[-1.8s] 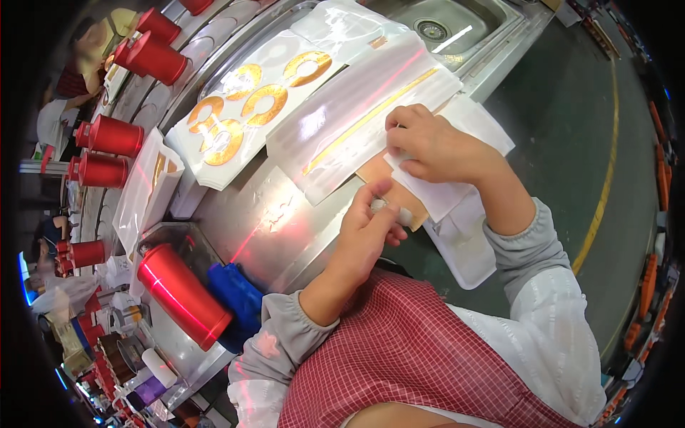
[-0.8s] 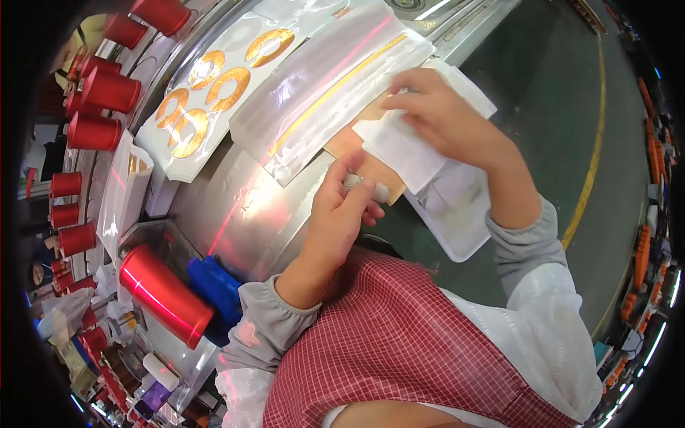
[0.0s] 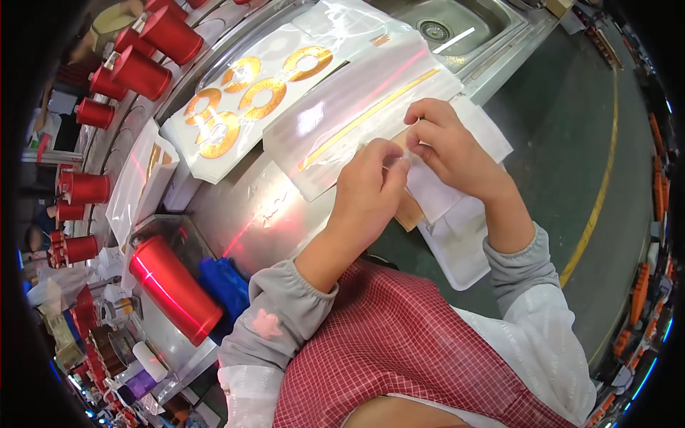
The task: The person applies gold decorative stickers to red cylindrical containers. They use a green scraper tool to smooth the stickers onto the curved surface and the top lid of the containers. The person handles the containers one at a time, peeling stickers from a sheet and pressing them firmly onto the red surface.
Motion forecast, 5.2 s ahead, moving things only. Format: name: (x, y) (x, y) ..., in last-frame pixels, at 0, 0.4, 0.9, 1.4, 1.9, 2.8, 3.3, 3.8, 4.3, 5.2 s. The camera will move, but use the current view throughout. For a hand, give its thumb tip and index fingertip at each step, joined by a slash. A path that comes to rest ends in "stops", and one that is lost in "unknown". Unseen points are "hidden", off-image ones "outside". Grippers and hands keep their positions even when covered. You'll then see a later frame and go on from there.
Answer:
red cylindrical bottle: (174, 289) (174, 289) (174, 289) (174, 289) (174, 289) (174, 289) (174, 289) (174, 289) (195, 285) (193, 279)
white cover sheet: (452, 160) (456, 158) (552, 155) (486, 229) (486, 229) (486, 229) (486, 229) hidden hidden hidden
sheet of gold character stickers: hidden hidden (451, 150) (450, 152) (446, 156) (440, 151) (448, 154) (395, 185) stops
gold character sticker: hidden hidden (487, 124) (485, 127) (485, 133) (488, 105) (489, 89) (244, 42) (206, 71) (174, 281)
green scraper: hidden hidden hidden hidden (495, 171) (492, 166) hidden hidden hidden (155, 238)
left hand: (398, 162)/(395, 154) (391, 152)/(390, 156) (376, 149)/(377, 153) (374, 150)/(373, 153) (377, 150)/(374, 151) (376, 145)/(371, 150) (377, 155)/(374, 151) (269, 308)/(244, 274) (242, 323)/(176, 303) (162, 286)/(152, 256)
right hand: (414, 150)/(417, 143) (415, 148)/(419, 142) (596, 158)/(590, 147) (508, 130)/(505, 126) (500, 137)/(494, 142) (496, 132)/(491, 135) (508, 87)/(512, 86) (244, 26)/(248, 20) (212, 53)/(213, 47) (153, 254)/(148, 233)

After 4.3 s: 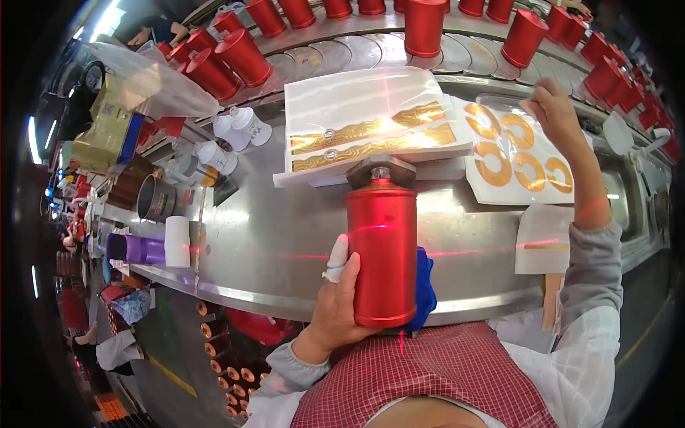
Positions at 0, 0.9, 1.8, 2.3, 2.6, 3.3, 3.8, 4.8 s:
red cylindrical bottle: (382, 253) (389, 248) (387, 250) (388, 252) (387, 251) (385, 262) (382, 275) (385, 250)
gold character sticker: (516, 107) (389, 240) (388, 240) (389, 240) (389, 240) (388, 253) (385, 282) (387, 237)
green scraper: hidden (428, 195) (427, 206) (426, 209) (428, 214) (429, 242) (431, 265) hidden
left hand: (392, 317)/(351, 254) (379, 235)/(355, 185) (377, 233)/(356, 184) unknown
right hand: (533, 105)/(537, 101) (404, 201)/(413, 177) (394, 219)/(408, 180) (395, 222)/(409, 181) (395, 230)/(410, 179) (404, 260)/(424, 195) (398, 300)/(426, 205) (399, 246)/(424, 184)

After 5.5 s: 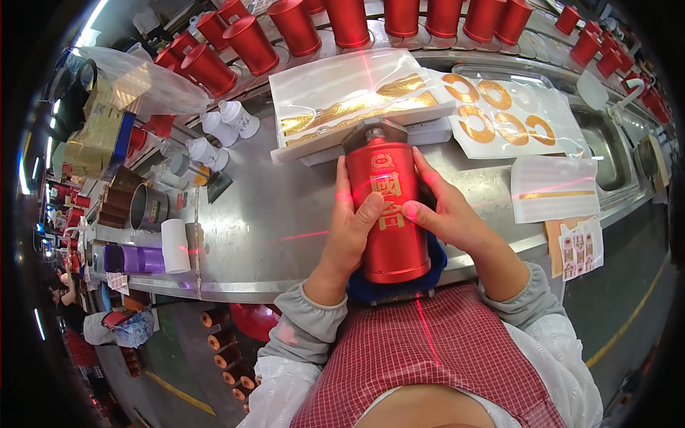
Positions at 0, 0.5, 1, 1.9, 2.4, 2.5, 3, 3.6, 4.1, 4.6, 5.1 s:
green scraper: hidden (405, 127) (429, 182) (380, 185) (395, 105) (387, 199) (454, 161) (434, 174) (414, 84) hidden hidden
long gold band sticker: (353, 107) (353, 107) (353, 107) (353, 107) (353, 107) (353, 107) (353, 107) (353, 107) (353, 107) (371, 100) (331, 43)
left hand: (377, 194)/(350, 157) (378, 212)/(333, 166) (386, 272)/(385, 208) (392, 267)/(344, 211) (407, 272)/(364, 218) (407, 272)/(362, 218) (391, 228)/(389, 168) (393, 277)/(351, 216) (396, 286)/(367, 219) (398, 248)/(397, 186) (285, 118)/(282, 84)
right hand: (404, 209)/(415, 150) (397, 151)/(399, 134) (421, 204)/(428, 184) (401, 220)/(394, 199) (386, 170)/(385, 156) (392, 172)/(388, 160) (455, 158)/(456, 141) (431, 201)/(431, 186) (413, 110)/(402, 90) (421, 77)/(432, 73) outside

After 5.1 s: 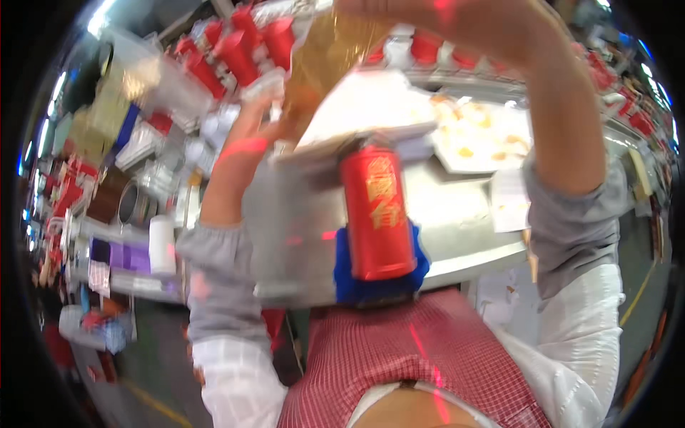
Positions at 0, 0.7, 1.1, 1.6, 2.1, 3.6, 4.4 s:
long gold band sticker: (326, 62) (414, 229) (411, 236) (410, 243) (403, 246) (399, 245) (410, 243)
left hand: (283, 125)/(281, 96) (337, 234)/(331, 239) (342, 243)/(346, 248) (346, 250)/(353, 251) (345, 251)/(352, 250) (346, 254)/(352, 249) (380, 276)/(343, 239)
right hand: (357, 7)/(365, 7) (496, 225)/(496, 229) (496, 223)/(497, 232) (490, 224)/(493, 232) (477, 226)/(480, 226) (469, 224)/(474, 221) (468, 223)/(474, 221)

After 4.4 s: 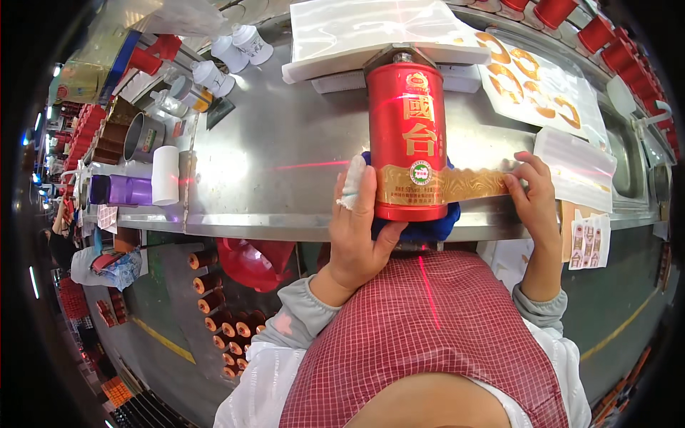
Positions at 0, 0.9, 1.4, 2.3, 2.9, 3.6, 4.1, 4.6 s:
gold character sticker: (418, 116) (416, 115) (418, 115) (426, 109) (431, 109) (414, 116) (411, 116) (403, 116)
long gold band sticker: (441, 186) (449, 184) (449, 182) (492, 188) (496, 182) (445, 185) stops
left hand: (405, 218)/(367, 166) (392, 211)/(376, 166) (396, 209)/(377, 160) (364, 167)/(379, 144) (380, 172)/(382, 141) (370, 175)/(371, 145) (352, 195)/(348, 153) (405, 215)/(368, 162)

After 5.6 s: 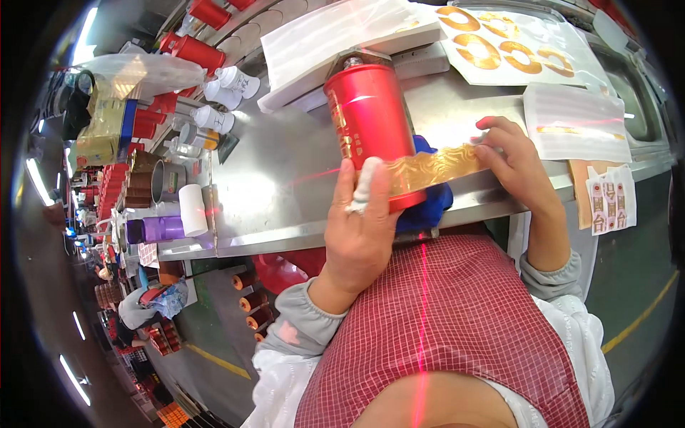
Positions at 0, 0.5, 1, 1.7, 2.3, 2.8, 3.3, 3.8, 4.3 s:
long gold band sticker: (420, 171) (420, 169) (415, 169) (404, 173) (390, 179) (382, 181) (383, 181) (385, 180) (381, 184)
left hand: (393, 206)/(376, 165) (400, 206)/(393, 166) (399, 205)/(395, 166) (400, 206)/(376, 154) (391, 207)/(360, 163) (374, 210)/(336, 169) (379, 206)/(350, 147) (370, 169)/(335, 129) (362, 172)/(358, 134)
right hand: (481, 150)/(484, 148) (470, 152)/(475, 152) (450, 154)/(455, 155) (440, 160)/(449, 165) (417, 170)/(421, 168) (423, 195)/(420, 146) (414, 209)/(410, 147) (418, 208)/(411, 147) (422, 163)/(407, 145)

